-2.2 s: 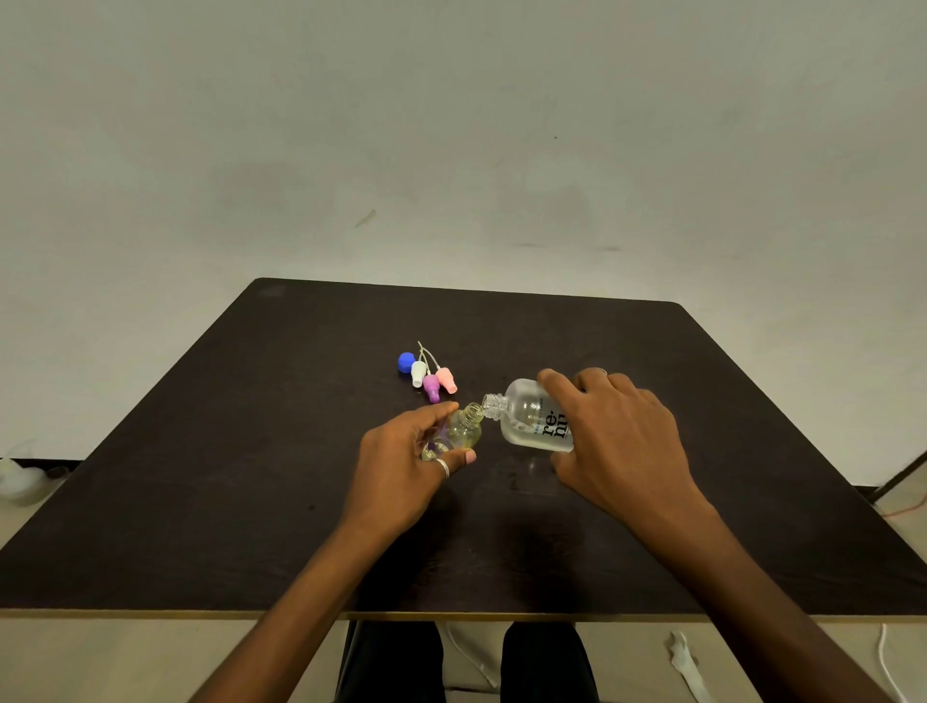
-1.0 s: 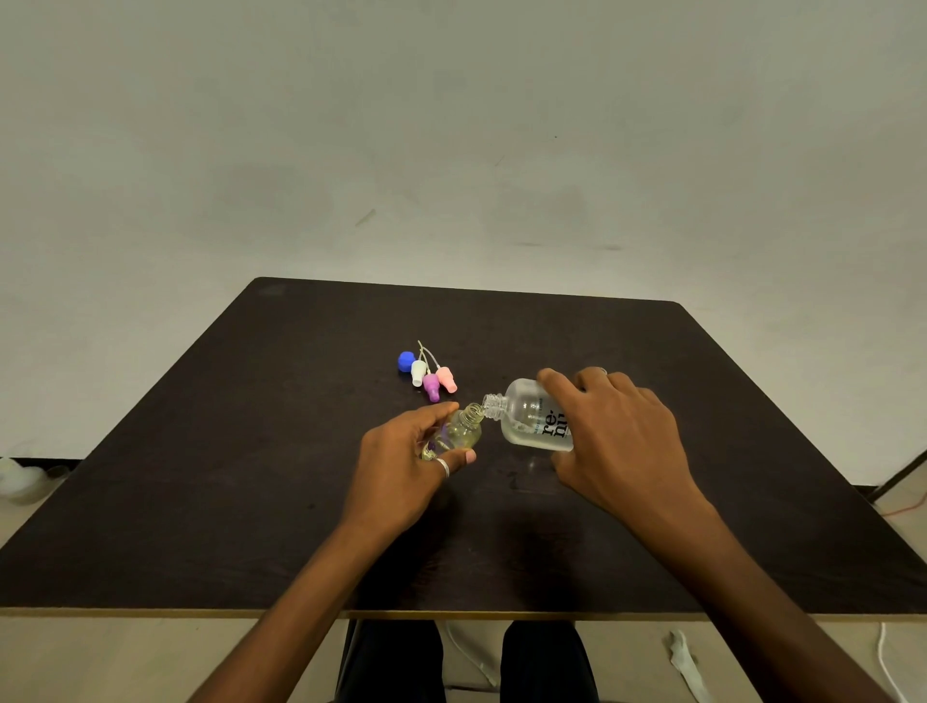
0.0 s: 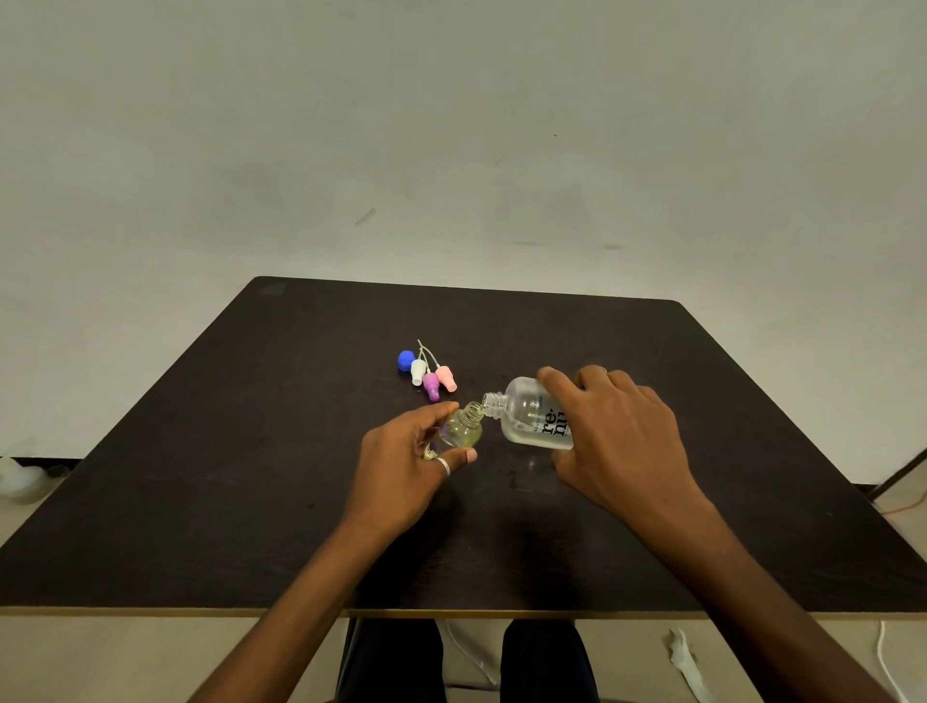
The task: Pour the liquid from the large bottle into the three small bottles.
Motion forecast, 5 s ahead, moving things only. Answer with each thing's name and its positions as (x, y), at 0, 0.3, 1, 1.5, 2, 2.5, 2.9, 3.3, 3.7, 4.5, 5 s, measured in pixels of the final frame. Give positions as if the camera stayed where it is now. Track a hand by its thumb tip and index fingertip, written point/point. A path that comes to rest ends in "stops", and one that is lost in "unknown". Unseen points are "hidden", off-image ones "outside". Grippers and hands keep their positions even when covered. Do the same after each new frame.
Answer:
large clear renu bottle: (559, 415) (558, 415) (558, 414) (558, 414) (558, 415) (558, 415) (558, 414) (556, 416) (561, 409) (609, 377) (619, 372)
small clear bottle with purple tint: (456, 432) (458, 434) (461, 439) (463, 440) (464, 441) (464, 441) (464, 440) (465, 439) (466, 437) (452, 409) (456, 391)
left hand: (471, 455)/(451, 396) (473, 456)/(454, 398) (476, 458)/(459, 404) (476, 460)/(464, 407) (479, 460)/(465, 409) (480, 459)/(466, 408) (481, 459)/(466, 407) (482, 457)/(469, 405) (479, 456)/(466, 407) (464, 420)/(442, 384) (501, 428)/(462, 379)
right hand: (552, 446)/(545, 368) (551, 445)/(544, 365) (553, 442)/(543, 364) (553, 443)/(544, 365) (549, 444)/(542, 364) (552, 444)/(543, 366) (549, 444)/(542, 364) (545, 442)/(540, 363) (537, 438)/(561, 376) (578, 397)/(611, 346) (587, 390)/(621, 339)

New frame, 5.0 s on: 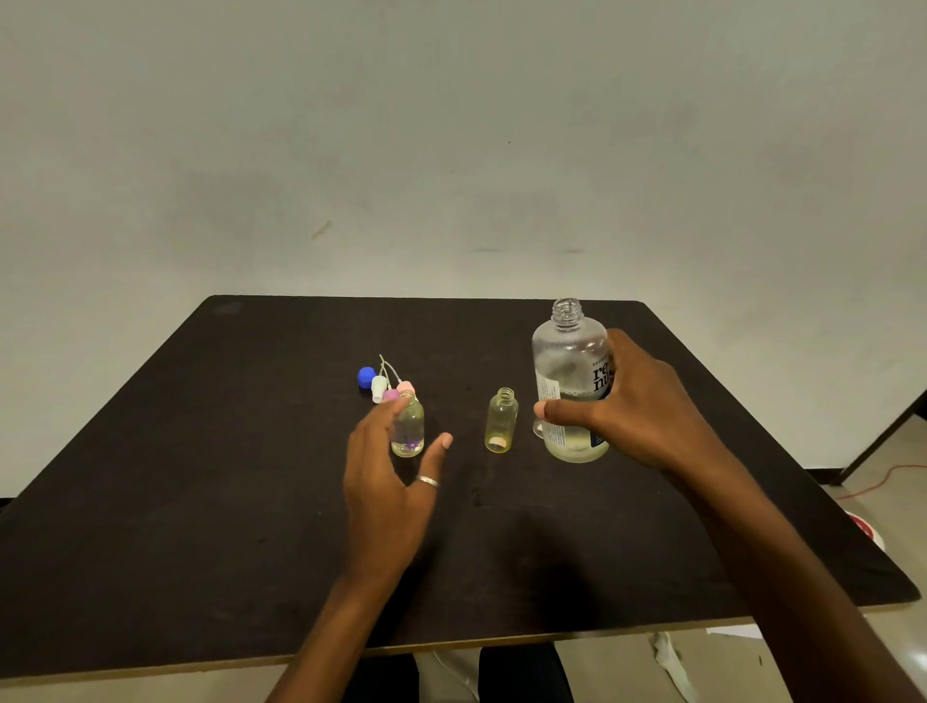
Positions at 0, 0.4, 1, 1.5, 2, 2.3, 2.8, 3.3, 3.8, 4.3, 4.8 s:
large clear renu bottle: (572, 384) (582, 379) (543, 400) (505, 417) (508, 421) (512, 421) (514, 419) (518, 418) stops
small yellowish bottle: (500, 422) (500, 422) (428, 446) (410, 438) (417, 442) (420, 443) (421, 445) stops
left hand: (458, 447)/(415, 398) (527, 433)/(478, 392) (448, 481)/(430, 419) (434, 473)/(415, 404) (438, 475)/(418, 404) (441, 476)/(423, 408) (441, 475)/(421, 404) (440, 478)/(421, 406) (440, 479)/(423, 408) (439, 482)/(422, 410) (441, 484)/(427, 414)
right hand: (539, 405)/(574, 349) (550, 399)/(584, 342) (516, 433)/(537, 366) (490, 468)/(496, 384) (500, 456)/(495, 375) (502, 452)/(496, 369) (507, 450)/(495, 365) (514, 450)/(498, 366) (516, 449)/(499, 365) stops

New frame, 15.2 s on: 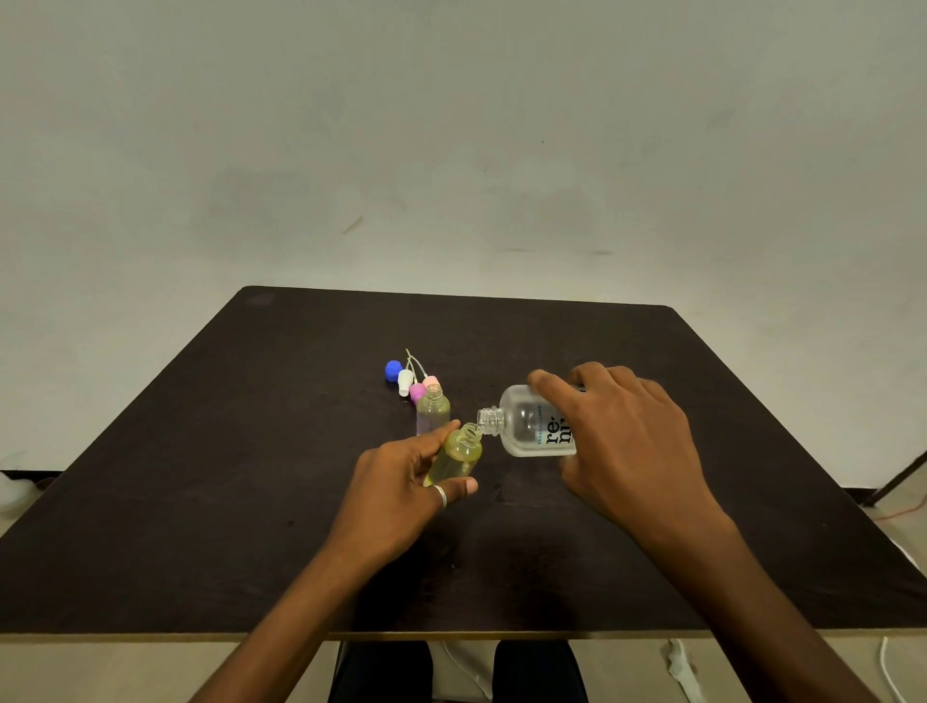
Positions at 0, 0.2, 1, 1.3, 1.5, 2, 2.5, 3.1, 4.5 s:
large clear renu bottle: (558, 420) (558, 421) (558, 419) (556, 419) (557, 419) (574, 415) (684, 360) (663, 381) (550, 415)
small yellowish bottle: (456, 455) (456, 455) (460, 455) (460, 455) (460, 455) (483, 440) (508, 415) (510, 423) (510, 423)
small clear bottle: hidden hidden hidden hidden hidden hidden (581, 409) (581, 409) (452, 446)
left hand: (474, 483)/(463, 416) (473, 485)/(462, 417) (475, 484)/(463, 420) (476, 486)/(464, 421) (478, 484)/(464, 419) (505, 461)/(494, 419) (528, 431)/(509, 407) (588, 435)/(554, 375) (484, 467)/(456, 399)
right hand: (555, 446)/(534, 363) (556, 447)/(534, 364) (557, 445)/(534, 362) (557, 445)/(534, 363) (558, 448)/(534, 366) (554, 447)/(569, 373) (647, 381)/(683, 325) (631, 401)/(658, 342) (540, 464)/(543, 379)

